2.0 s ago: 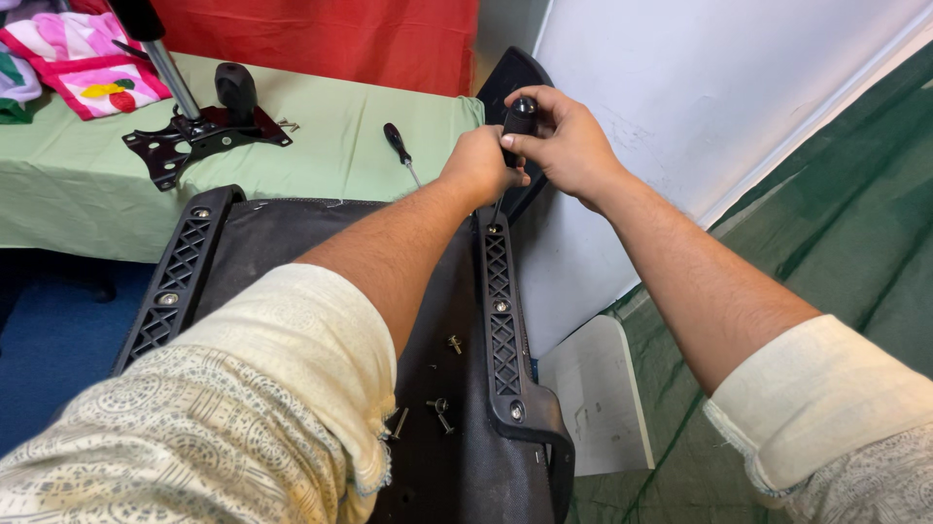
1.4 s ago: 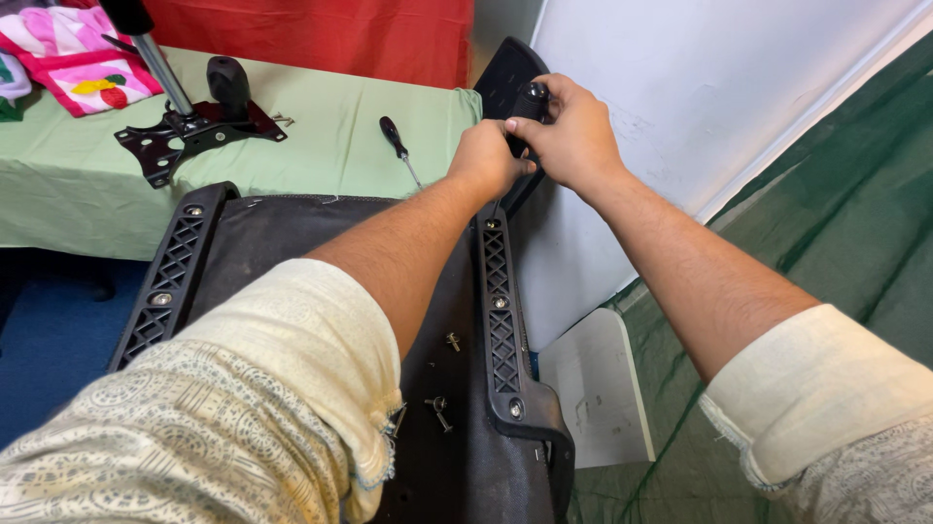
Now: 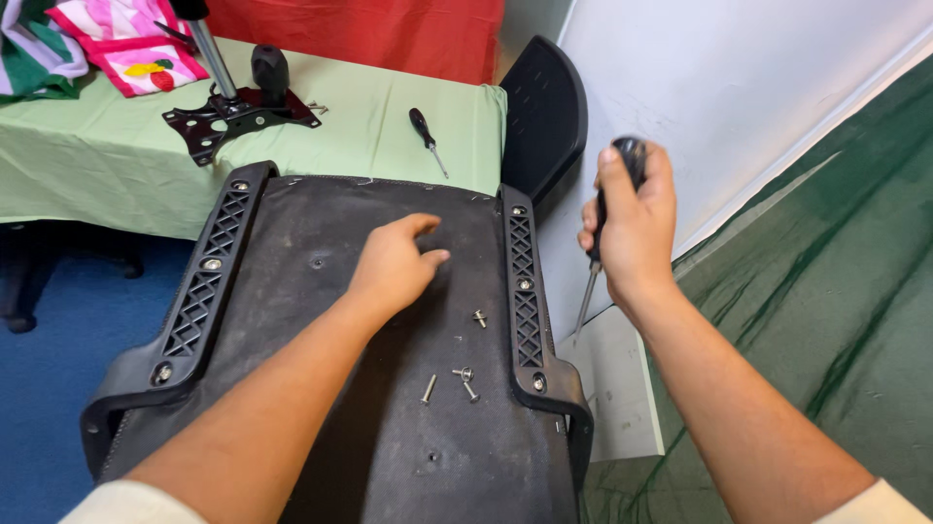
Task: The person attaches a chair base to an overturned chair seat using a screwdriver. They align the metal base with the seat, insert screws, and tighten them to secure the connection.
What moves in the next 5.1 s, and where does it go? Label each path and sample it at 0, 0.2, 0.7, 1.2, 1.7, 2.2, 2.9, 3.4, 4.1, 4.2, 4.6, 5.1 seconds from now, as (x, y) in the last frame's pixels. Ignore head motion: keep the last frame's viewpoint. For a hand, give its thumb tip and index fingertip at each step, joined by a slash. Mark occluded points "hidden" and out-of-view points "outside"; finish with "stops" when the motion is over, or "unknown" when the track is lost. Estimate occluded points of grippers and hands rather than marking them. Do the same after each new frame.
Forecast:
large black-handled screwdriver: (601, 240) (598, 338) (562, 340) (557, 347) (495, 394) (532, 414) (541, 457) (552, 446) (544, 406) (545, 406) (548, 341) (532, 353)
black chair seat with armrests: (364, 357) (367, 353) (382, 355) (373, 361) (380, 360) (383, 372) (349, 374) (336, 378) (366, 376) (370, 373) (371, 379) (381, 373)
left hand: (444, 255)/(434, 220) (321, 270)/(306, 245) (243, 309)/(213, 267) (250, 327)/(208, 279) (302, 410)/(245, 355) (305, 442)/(255, 364) (262, 444)/(238, 385) (213, 409)/(222, 399) (231, 422)/(219, 390) (231, 422)/(219, 389) (241, 419)/(228, 390) (248, 413)/(229, 391)
right hand: (608, 158)/(613, 165) (535, 288)/(569, 271) (522, 355)/(557, 339) (525, 362)/(555, 333) (479, 418)/(484, 365) (487, 420)/(498, 360) (489, 434)/(507, 396) (489, 412)/(528, 397) (496, 370)/(523, 353) (499, 366)/(524, 349) (514, 332)/(543, 319) (489, 329)/(515, 309)

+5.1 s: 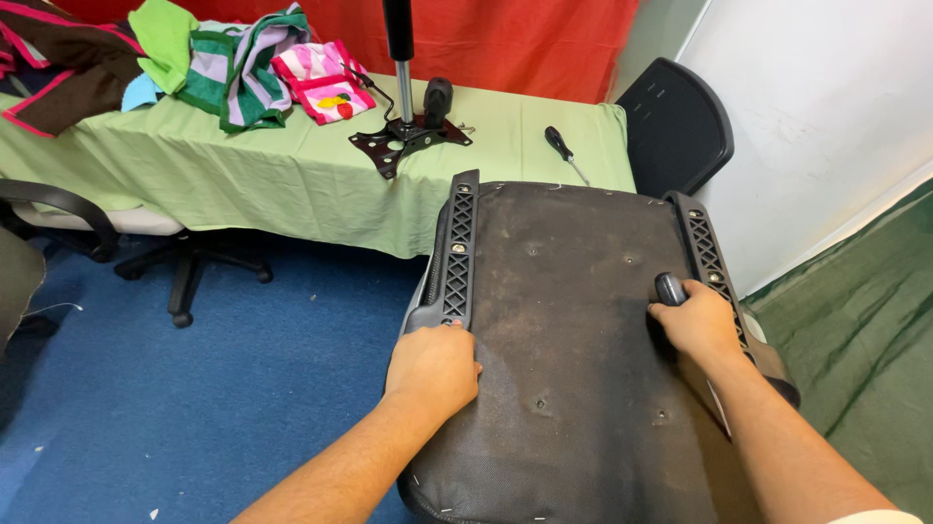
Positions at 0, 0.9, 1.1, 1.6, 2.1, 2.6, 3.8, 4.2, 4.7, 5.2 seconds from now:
large black-handled screwdriver: (688, 332) (712, 303) (700, 295) (697, 294) (670, 292) stops
wheeled chair base with column and metal mounting plate: (399, 39) (399, 39) (399, 39) (399, 39) (399, 39) (399, 39) (399, 39) (394, 60) (396, 57) (408, 46)
left hand: (477, 367)/(456, 351) (478, 373)/(461, 359) (475, 376)/(461, 361) (468, 373)/(455, 357) (452, 357)/(452, 347) (422, 314)/(428, 307) (408, 124)/(396, 109) (412, 87)/(414, 74) (420, 85)/(423, 78) (427, 62)/(426, 57)
right hand: (652, 308)/(671, 291) (684, 271)/(702, 249) (672, 270)/(695, 242) (665, 286)/(698, 271) (460, 342)/(471, 313) (436, 316)/(445, 300) (396, 161)/(403, 157) (398, 145)/(407, 145) (402, 149)/(411, 149) (376, 152)/(418, 131)

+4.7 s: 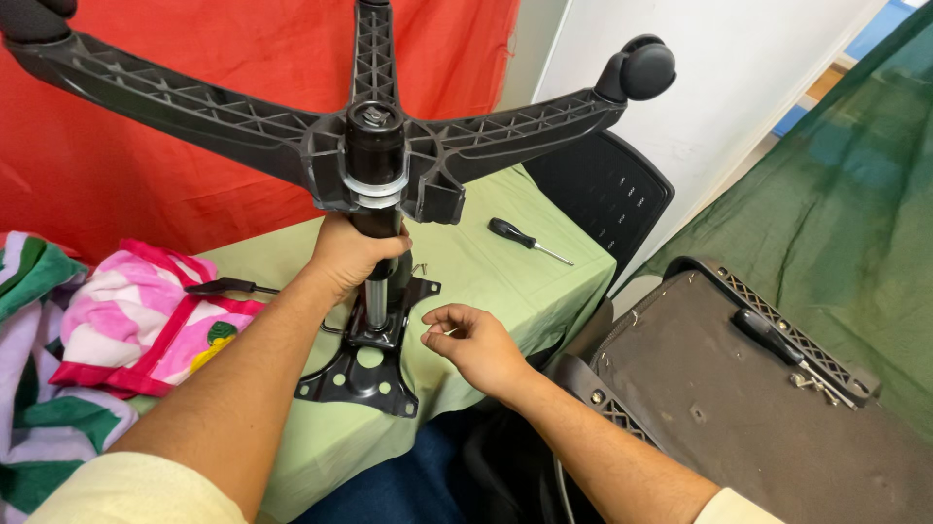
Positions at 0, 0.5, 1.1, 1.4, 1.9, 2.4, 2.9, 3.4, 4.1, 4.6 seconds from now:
wheeled chair base with column and metal mounting plate: (376, 230) (429, 221) (537, 201) (675, 211) (865, 257) (908, 251) outside outside (916, 281) (889, 284)
left hand: (410, 244)/(403, 231) (466, 231)/(446, 220) (586, 205)/(556, 193) (741, 215)/(701, 200) outside/(906, 239) outside outside outside/(882, 358) outside/(784, 512) outside
right hand: (429, 340)/(427, 327) (412, 371)/(432, 303) (488, 356)/(489, 336) (588, 372)/(589, 353) (729, 395)/(713, 367) (750, 372)/(737, 349) (764, 385)/(772, 367) (782, 407)/(779, 349) (857, 492)/(834, 451) (883, 462)/(862, 419)

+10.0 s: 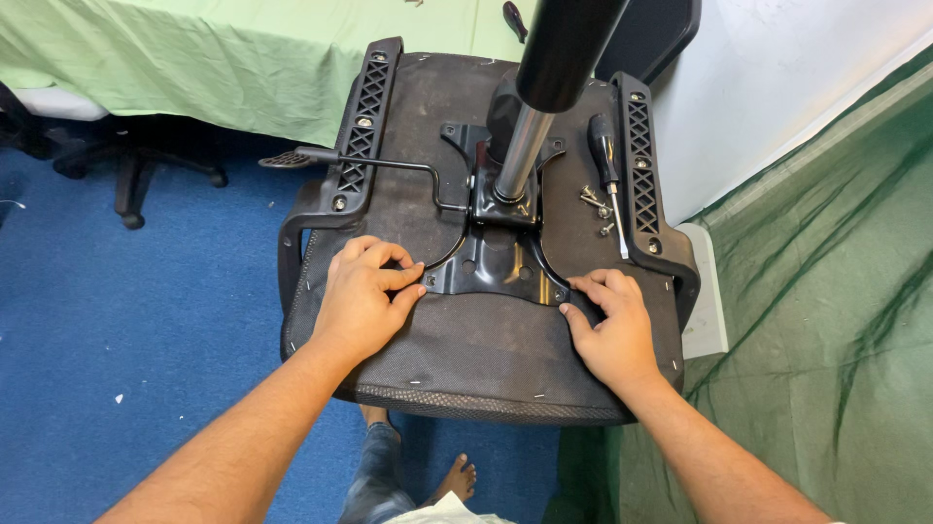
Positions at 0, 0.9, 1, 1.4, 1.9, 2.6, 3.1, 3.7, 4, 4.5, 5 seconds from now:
wheeled chair base with column and metal mounting plate: (561, 63) (565, 60) (564, 61) (562, 59) (564, 58) (563, 53) (565, 49) (563, 42) (568, 43) (560, 44) (559, 49)
short silver screw: (605, 229) (605, 229) (605, 229) (605, 229) (605, 229) (605, 229) (605, 229) (605, 229) (605, 242) (574, 294) (555, 296)
right hand: (566, 309)/(572, 284) (563, 306)/(570, 282) (563, 305)/(568, 281) (564, 304)/(572, 281) (563, 304)/(570, 280) (563, 305)/(572, 284) (563, 305)/(573, 284) (624, 232)/(628, 223) (608, 239)/(611, 232) (588, 290)/(584, 289) (573, 292)/(567, 292)

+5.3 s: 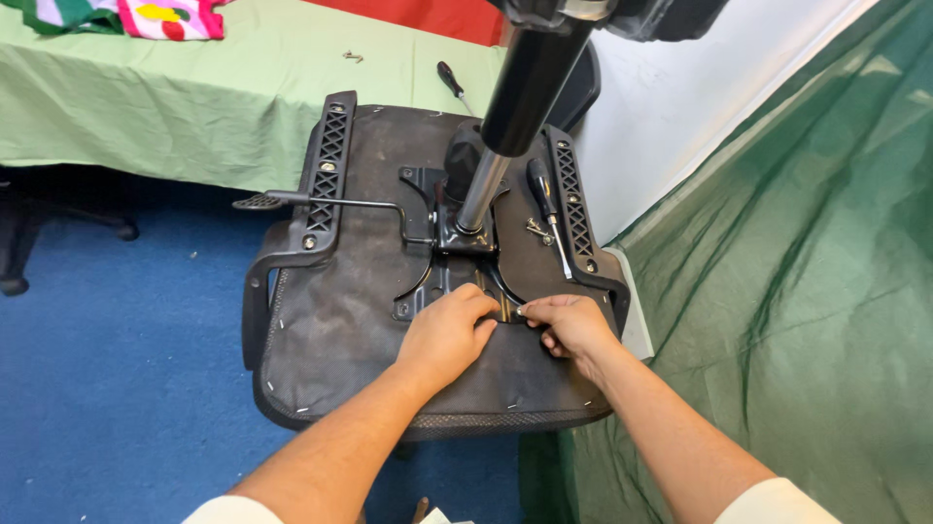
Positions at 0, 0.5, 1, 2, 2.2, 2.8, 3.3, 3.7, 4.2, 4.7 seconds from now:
large black-handled screwdriver: (550, 214) (550, 214) (550, 214) (574, 196) (594, 198) (623, 242) (600, 248) (599, 250) stops
short silver screw: (519, 310) (521, 311) (532, 313) (547, 320) (544, 320) (529, 312) (523, 312) (528, 314) (539, 320) (537, 318)
left hand: (494, 324)/(495, 312) (523, 316)/(517, 310) (534, 320)/(526, 315) (549, 331)/(534, 319) (548, 330)/(533, 320) (534, 319)/(522, 313) (528, 319)/(521, 312) (531, 322)/(523, 314) (537, 327)/(530, 318) (537, 325)/(532, 317)
right hand: (527, 312)/(525, 314) (529, 306)/(529, 313) (541, 287)/(548, 299) (565, 170)/(575, 150) (605, 163)/(601, 145) (664, 203)/(669, 188) (641, 220)/(654, 181) (634, 220)/(641, 182) (590, 249)/(608, 196) (593, 245)/(610, 199)

